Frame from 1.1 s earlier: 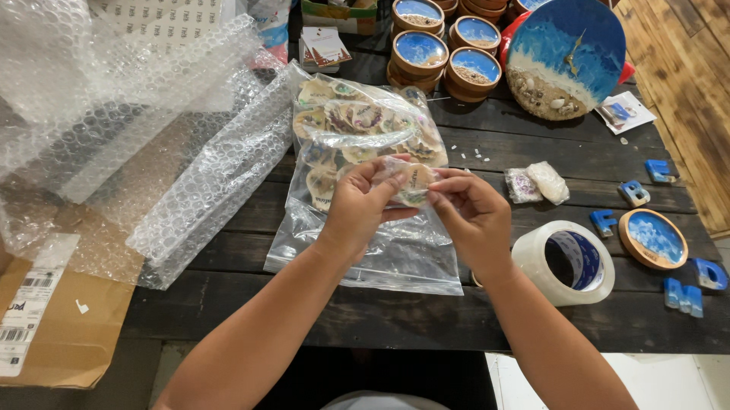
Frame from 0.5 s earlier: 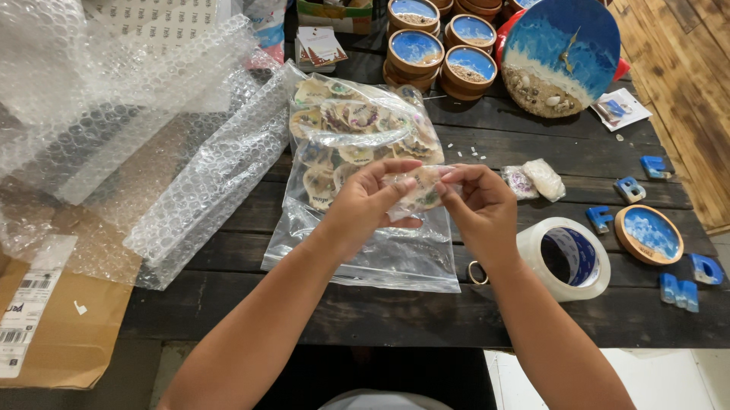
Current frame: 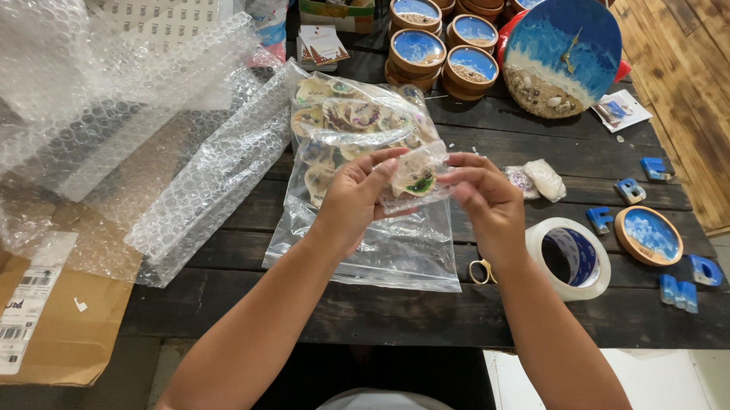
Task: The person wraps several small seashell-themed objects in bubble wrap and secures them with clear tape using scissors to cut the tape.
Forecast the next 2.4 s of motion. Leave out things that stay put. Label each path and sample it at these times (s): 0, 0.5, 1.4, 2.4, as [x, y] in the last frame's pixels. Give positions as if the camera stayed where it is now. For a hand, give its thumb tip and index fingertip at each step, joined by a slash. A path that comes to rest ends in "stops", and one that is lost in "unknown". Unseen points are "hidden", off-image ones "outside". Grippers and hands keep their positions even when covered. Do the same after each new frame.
small painted seashell in a clear plastic pouch: [414, 179] [418, 186] [420, 192] [422, 195]
left hand: [392, 163]/[404, 152] [412, 189]/[416, 158] [407, 181]/[412, 163] [426, 199]/[425, 175]
right hand: [454, 187]/[443, 181] [439, 187]/[446, 184] [453, 182]/[450, 178] [436, 196]/[433, 183]

